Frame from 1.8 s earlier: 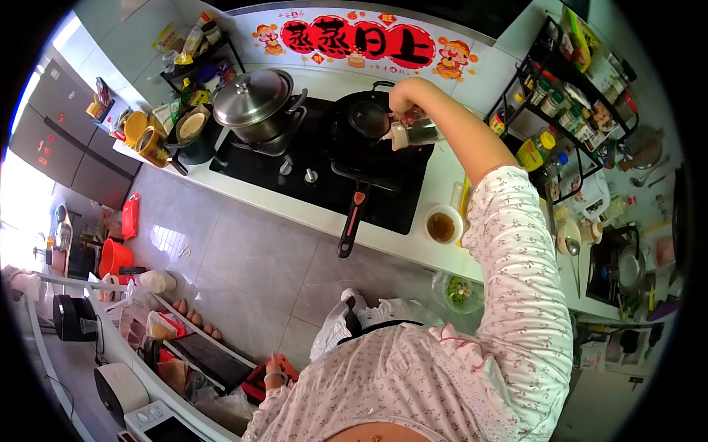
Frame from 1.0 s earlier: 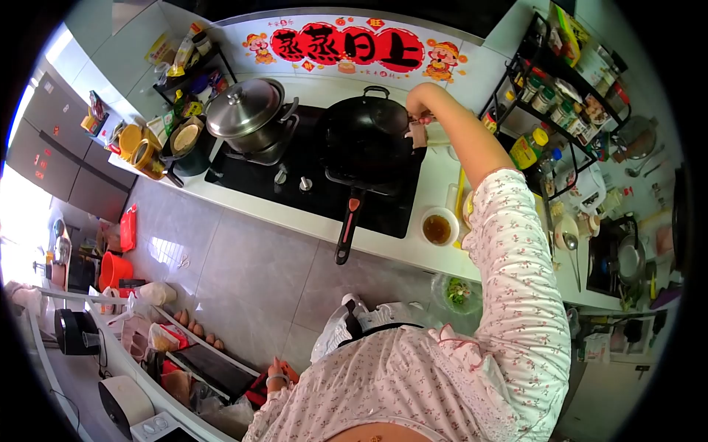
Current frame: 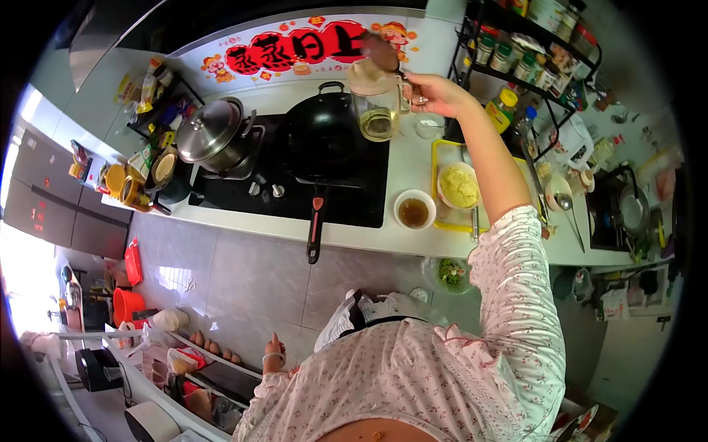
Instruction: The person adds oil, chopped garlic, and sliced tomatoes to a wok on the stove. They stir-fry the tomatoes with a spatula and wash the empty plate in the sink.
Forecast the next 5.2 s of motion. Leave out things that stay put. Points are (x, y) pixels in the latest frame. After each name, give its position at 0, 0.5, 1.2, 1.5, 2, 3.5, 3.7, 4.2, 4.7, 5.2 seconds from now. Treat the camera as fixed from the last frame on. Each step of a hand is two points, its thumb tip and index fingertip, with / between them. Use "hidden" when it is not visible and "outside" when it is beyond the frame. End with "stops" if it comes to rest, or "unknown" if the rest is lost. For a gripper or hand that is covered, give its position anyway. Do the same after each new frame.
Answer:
glass oil jug with brown lid: (376, 104) (494, 124) (463, 116) (475, 118) stops
cleaver with wooden handle: hidden (520, 198) (520, 198) (520, 198) (518, 205) (513, 213) (507, 211) (525, 204) (507, 180) (372, 116)
chopped garlic pieces: hidden hidden hidden (475, 216) (475, 216) (480, 203) (483, 202) (499, 194) (476, 163) (354, 114)
left hand: (262, 314)/(272, 326) (284, 310)/(290, 326) (320, 360)/(324, 375) (323, 335)/(322, 350) (387, 292)/(378, 307) (490, 192)/(486, 177) (495, 192)/(491, 176) (508, 178)/(498, 161) (464, 193)/(457, 172) (350, 339)/(336, 328)
right hand: (398, 56)/(398, 67) (519, 104)/(513, 121) (467, 101)/(459, 114) (508, 150)/(510, 144) (523, 211)/(527, 205) (515, 228)/(514, 232) (507, 226)/(506, 229) (527, 219)/(525, 223) (511, 194)/(507, 200) (357, 105)/(361, 111)

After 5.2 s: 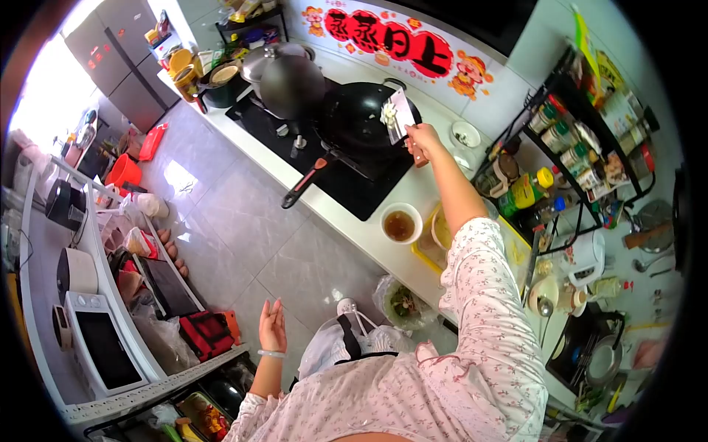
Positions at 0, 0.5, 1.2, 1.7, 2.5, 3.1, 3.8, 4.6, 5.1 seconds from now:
cleaver with wooden handle: (400, 120) (383, 105) (397, 108) (462, 138) (475, 276) (480, 282) stops
chopped garlic pieces: (388, 114) (365, 133) stops
left hand: (263, 299)/(259, 283) (258, 306)/(252, 300) (336, 160)/(341, 122) (365, 92)/(368, 67) (407, 305)/(408, 289) (469, 310)/(466, 305) (501, 229)/(507, 225) (548, 330)/(558, 317) (508, 417)/(517, 408)
right hand: (394, 106)/(396, 114) (387, 98)/(393, 96) (406, 104)/(405, 113) (469, 147)/(464, 153) (470, 284)/(475, 277) (484, 328)/(490, 321) (486, 366)/(490, 362) outside/(459, 441) outside

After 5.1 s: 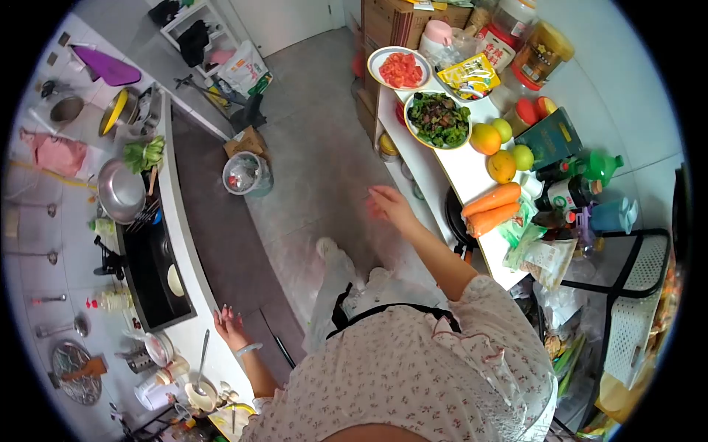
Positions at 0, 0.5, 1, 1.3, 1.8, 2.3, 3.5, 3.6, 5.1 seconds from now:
yellow-rimmed plate of sliced tomatoes: (399, 70) (389, 54) (377, 56) (352, 57) (244, 166) (238, 390) outside outside (259, 441)
left hand: (214, 300)/(203, 293) (191, 146)/(186, 142) (205, 128)/(203, 125) (213, 160)/(206, 156) (257, 303)/(245, 302) (332, 429)/(325, 430) outside outside outside
right hand: (365, 177)/(361, 176) (372, 64)/(363, 66) (367, 70)/(364, 69) (350, 85)/(346, 84) (282, 162)/(286, 172) (250, 353)/(254, 355) (265, 433)/(269, 432) (273, 435)/(276, 433) (271, 418)/(272, 417)

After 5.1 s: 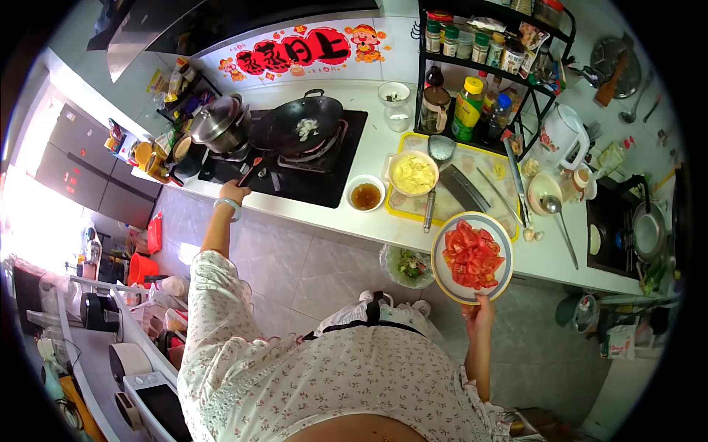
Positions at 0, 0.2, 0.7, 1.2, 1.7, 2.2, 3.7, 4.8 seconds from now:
yellow-rimmed plate of sliced tomatoes: (472, 257) (466, 255) (459, 260) (468, 267) (474, 256) (464, 239) (460, 242) (454, 235)
left hand: (240, 174)/(235, 172) (247, 182)/(242, 180) (263, 186)/(260, 185) (265, 189)/(259, 188) (236, 207)/(239, 209) (296, 316)/(289, 319) (306, 310)/(299, 312) unknown
right hand: (470, 278)/(465, 274) (467, 276)/(462, 272) (461, 279)/(455, 277) (470, 287)/(462, 285) (479, 276)/(472, 274) (476, 257)/(466, 260) (470, 259)/(462, 259) (466, 251)/(457, 255)

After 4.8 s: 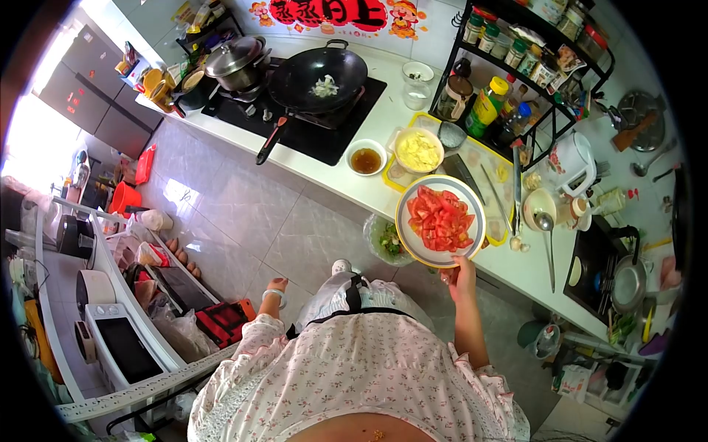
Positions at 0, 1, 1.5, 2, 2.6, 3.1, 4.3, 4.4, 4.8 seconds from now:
yellow-rimmed plate of sliced tomatoes: (440, 221) (424, 208) (422, 205) (421, 205) (431, 222) (435, 228) (436, 228) (435, 226) (426, 215)
right hand: (449, 240)/(439, 242) (432, 226)/(424, 226) (432, 222)/(422, 225) (432, 221)/(421, 225) (438, 240)/(429, 242) (440, 247)/(432, 245) (441, 249)/(433, 247) (440, 246)/(433, 244) (433, 233)/(425, 233)

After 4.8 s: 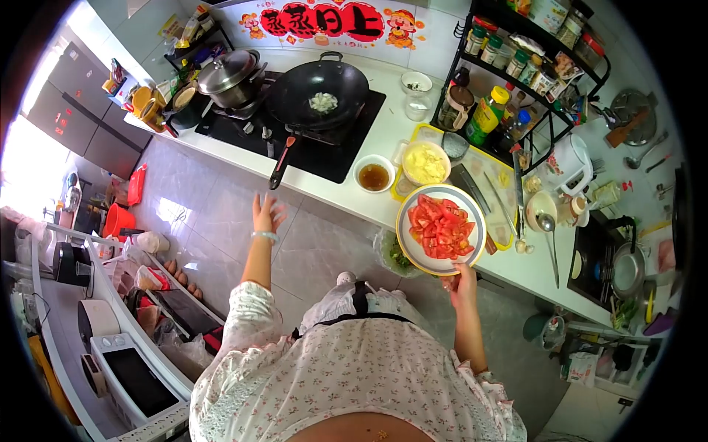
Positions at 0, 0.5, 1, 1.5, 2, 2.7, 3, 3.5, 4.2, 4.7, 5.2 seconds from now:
yellow-rimmed plate of sliced tomatoes: (441, 230) (434, 222) (430, 219) (438, 221) (435, 212) (397, 120) (379, 95) (392, 87) (383, 84) (387, 74) (449, 142)
left hand: (262, 180)/(251, 179) (274, 289)/(272, 293) (287, 259)/(285, 261) (283, 262)/(281, 263) (282, 267)/(280, 269) (276, 274)/(275, 277) (269, 286)/(269, 289) (265, 287)/(265, 290) (270, 285)/(270, 287) (263, 298)/(263, 300) (271, 277)/(270, 279)
right hand: (449, 246)/(441, 246) (445, 238)/(436, 240) (441, 237)/(432, 238) (448, 238)/(439, 244) (446, 228)/(437, 231) (415, 126)/(408, 133) (395, 100)/(389, 104) (405, 94)/(399, 96) (393, 84)/(387, 87) (394, 80)/(388, 82) (457, 157)/(453, 159)

